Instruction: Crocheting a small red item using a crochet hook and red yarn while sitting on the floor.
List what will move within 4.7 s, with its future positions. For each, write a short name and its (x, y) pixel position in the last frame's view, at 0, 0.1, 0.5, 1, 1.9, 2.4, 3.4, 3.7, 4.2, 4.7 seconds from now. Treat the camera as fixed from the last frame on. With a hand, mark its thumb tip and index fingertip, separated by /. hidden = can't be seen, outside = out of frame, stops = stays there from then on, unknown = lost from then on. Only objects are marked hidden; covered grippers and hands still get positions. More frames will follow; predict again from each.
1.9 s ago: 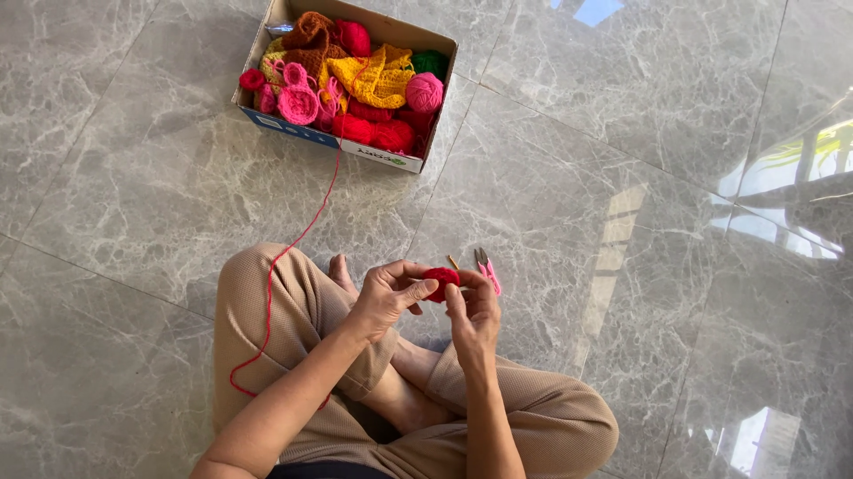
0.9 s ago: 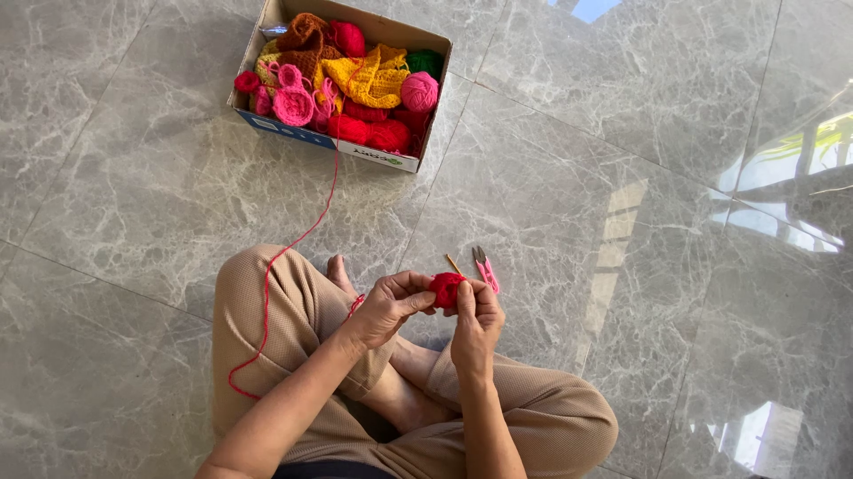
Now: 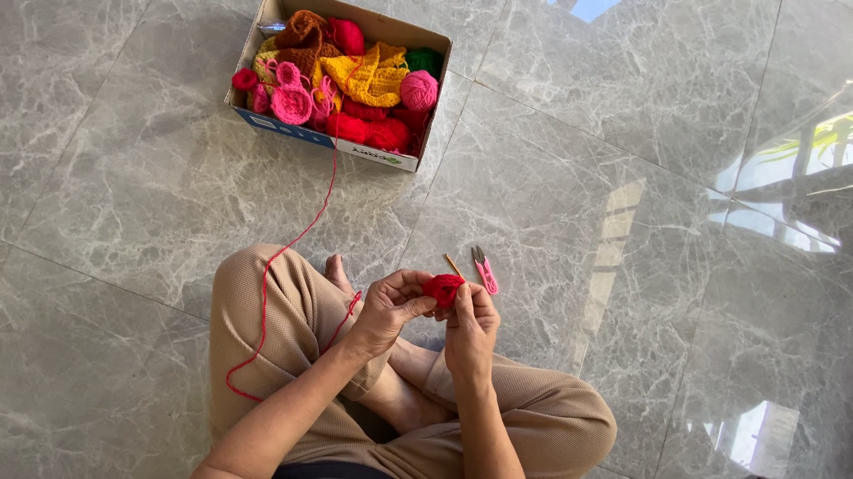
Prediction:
left hand: (435, 301)/(431, 280) (435, 300)/(432, 278) (439, 296)/(433, 271) (419, 262)/(424, 273) (431, 285)/(432, 276) (431, 291)/(429, 266) (431, 290)/(424, 274) (430, 294)/(426, 277) (415, 289)/(421, 278) (420, 282)/(424, 283)
right hand: (465, 284)/(455, 286) (465, 285)/(455, 288) (451, 286)/(446, 288) (446, 286)/(441, 288) (451, 285)/(449, 286) (470, 280)/(461, 280) (462, 282)/(455, 278) stops

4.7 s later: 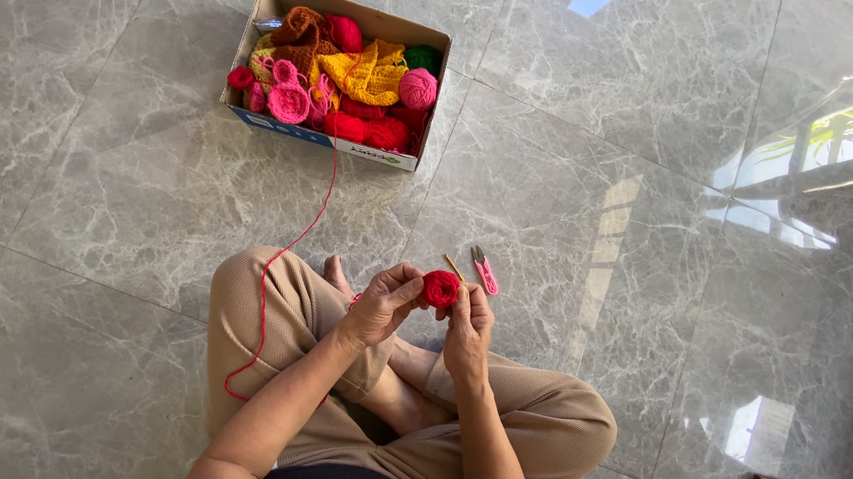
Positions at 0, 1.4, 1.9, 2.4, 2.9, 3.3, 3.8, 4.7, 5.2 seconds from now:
small red crocheted rose: (441, 289) (433, 295) (436, 285) (428, 263) (441, 275) (443, 276) (431, 282) (430, 308) (427, 334)
left hand: (419, 280)/(423, 281) (443, 303)/(435, 282) (434, 283)/(434, 276) (430, 254)/(423, 251) (434, 273)/(427, 264) (432, 272)/(428, 262) (434, 265)/(435, 269) (433, 271)/(439, 292) (451, 317)/(457, 312)
right hand: (461, 282)/(446, 289) (454, 285)/(448, 289) (453, 281)/(446, 277) (443, 279)/(438, 273) (455, 278)/(447, 277) (456, 277)/(450, 280) (444, 281)/(439, 281) (492, 276)/(474, 278) (479, 284)/(456, 275)

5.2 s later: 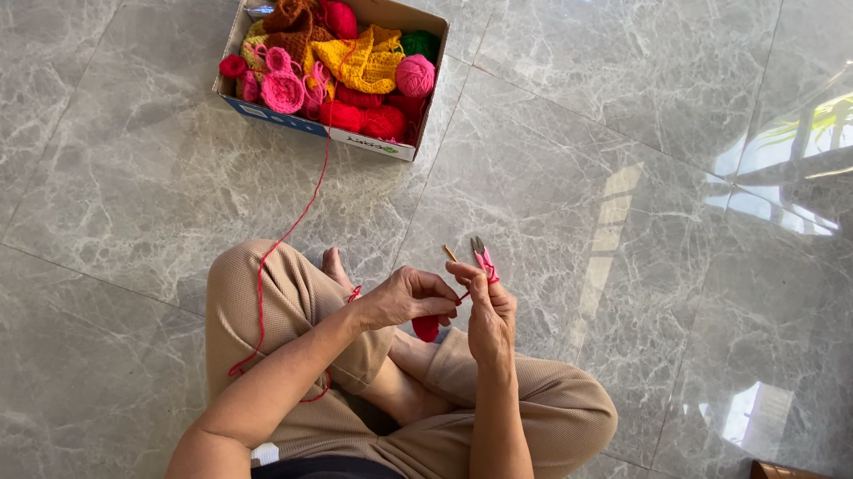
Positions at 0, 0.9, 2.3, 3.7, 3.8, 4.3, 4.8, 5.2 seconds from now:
small red crocheted rose: (425, 325) (434, 299) (429, 294) (434, 314) (437, 304) (438, 299) (440, 296) (430, 290)
left hand: (450, 307)/(455, 302) (444, 274)/(442, 275) (451, 305)/(451, 298) (435, 300)/(449, 301) (436, 297)/(448, 301) (435, 298)/(441, 311) (437, 299)/(445, 306) (438, 294)/(440, 300)
right hand: (477, 274)/(455, 265) (440, 283)/(443, 280) (439, 290)/(447, 283) (448, 297)/(449, 278) (448, 296)/(453, 276) (446, 299)/(462, 271) (455, 302)/(477, 270) (463, 295)/(468, 271)

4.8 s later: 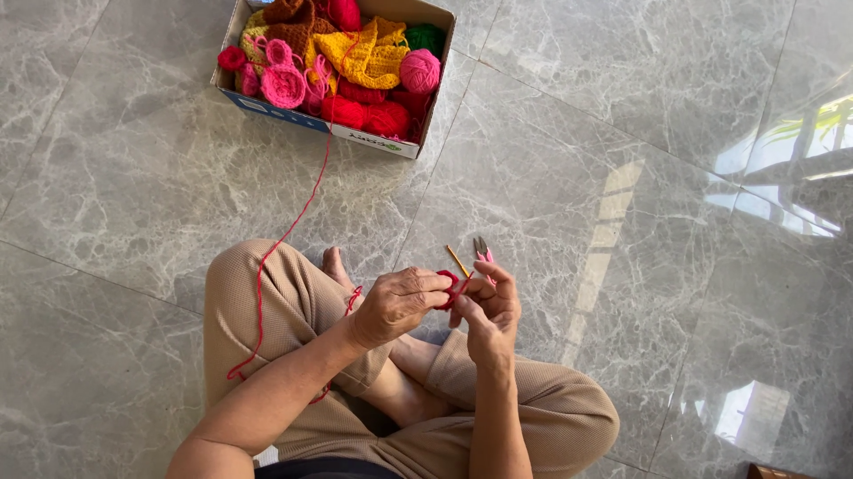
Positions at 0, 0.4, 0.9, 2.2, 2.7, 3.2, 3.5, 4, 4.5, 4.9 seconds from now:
small red crocheted rose: (444, 290) (434, 284) hidden (424, 275) (451, 266) (465, 271) (420, 312) (433, 320) (422, 324) (413, 358)
left hand: (442, 294)/(450, 301) (443, 288)/(445, 294) (444, 292)/(447, 299) (401, 249)/(398, 241) (388, 223)/(400, 215) (404, 231)/(420, 224) (449, 286)/(466, 276) (453, 308)/(463, 297) (438, 303)/(441, 302) (445, 348)/(454, 350)
right hand: (459, 296)/(482, 264) (467, 290)/(472, 265) (446, 295)/(471, 264) (490, 291)/(483, 290) (543, 282)/(539, 280) (525, 279)/(521, 282) (441, 290)/(432, 293) (493, 282)/(483, 284) (547, 275)/(544, 265) (483, 262)/(500, 242)

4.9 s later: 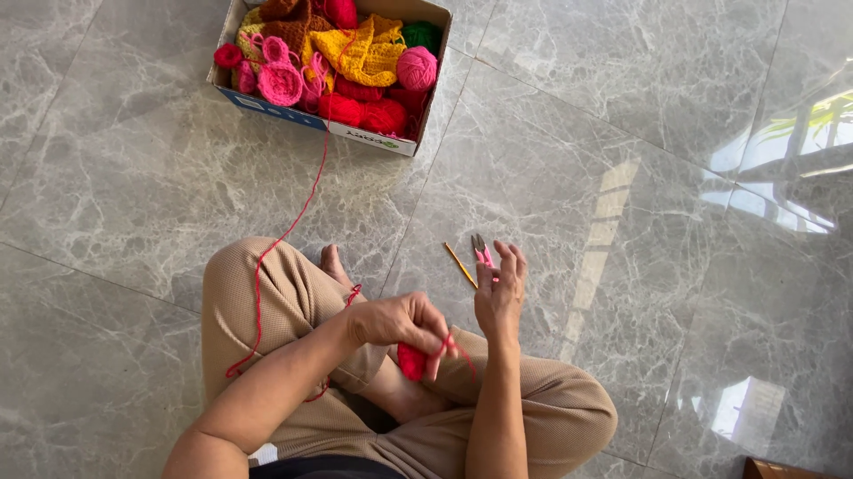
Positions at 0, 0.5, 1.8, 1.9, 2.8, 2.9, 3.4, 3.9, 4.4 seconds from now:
small red crocheted rose: (412, 359) (427, 319) (443, 290) (442, 289) (429, 275) (438, 276) (434, 280) (431, 278) (440, 270)
left hand: (443, 349)/(452, 351) (447, 297)/(448, 297) (433, 285)/(447, 285) (438, 286)/(448, 282) (442, 282)/(442, 274) (437, 277)/(437, 273) (431, 279)/(431, 286) (427, 277)/(429, 278) (430, 282)/(434, 270)
right hand: (481, 263)/(498, 243) (441, 296)/(449, 283) (456, 278)/(450, 283) (454, 279)/(447, 285) (452, 277)/(445, 277) (449, 276)/(443, 277) (435, 283)/(430, 275) (435, 284)/(435, 286) (452, 279)/(445, 285)

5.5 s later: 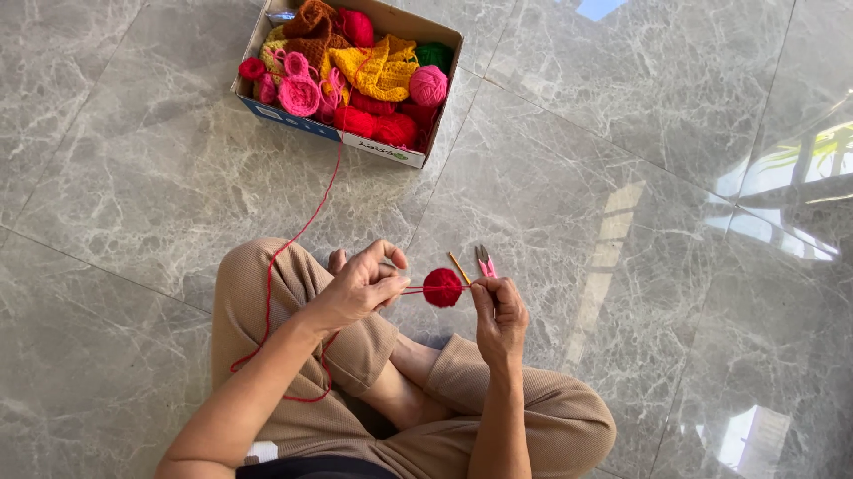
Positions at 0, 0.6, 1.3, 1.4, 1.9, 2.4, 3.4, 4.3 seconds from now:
small red crocheted rose: (443, 287) (449, 265) (416, 273) (415, 268) (433, 272) (357, 160) (256, 60) (256, 60)
long red yarn strand: (272, 259) (272, 259) (272, 259) (272, 259) (272, 259) (272, 259) (272, 259) (450, 424)
left hand: (405, 281)/(402, 266) (386, 255)/(395, 248) (408, 235)/(438, 247) (408, 235)/(434, 243) (423, 256)/(443, 241) (357, 167)/(358, 147) (298, 136)/(286, 145) (420, 378)/(434, 372)
right hand: (474, 286)/(472, 290) (481, 275)/(473, 282) (418, 300)/(420, 302) (415, 304)/(415, 301) (441, 279)/(435, 268) (444, 276)/(441, 263) (413, 306)/(414, 294) unknown

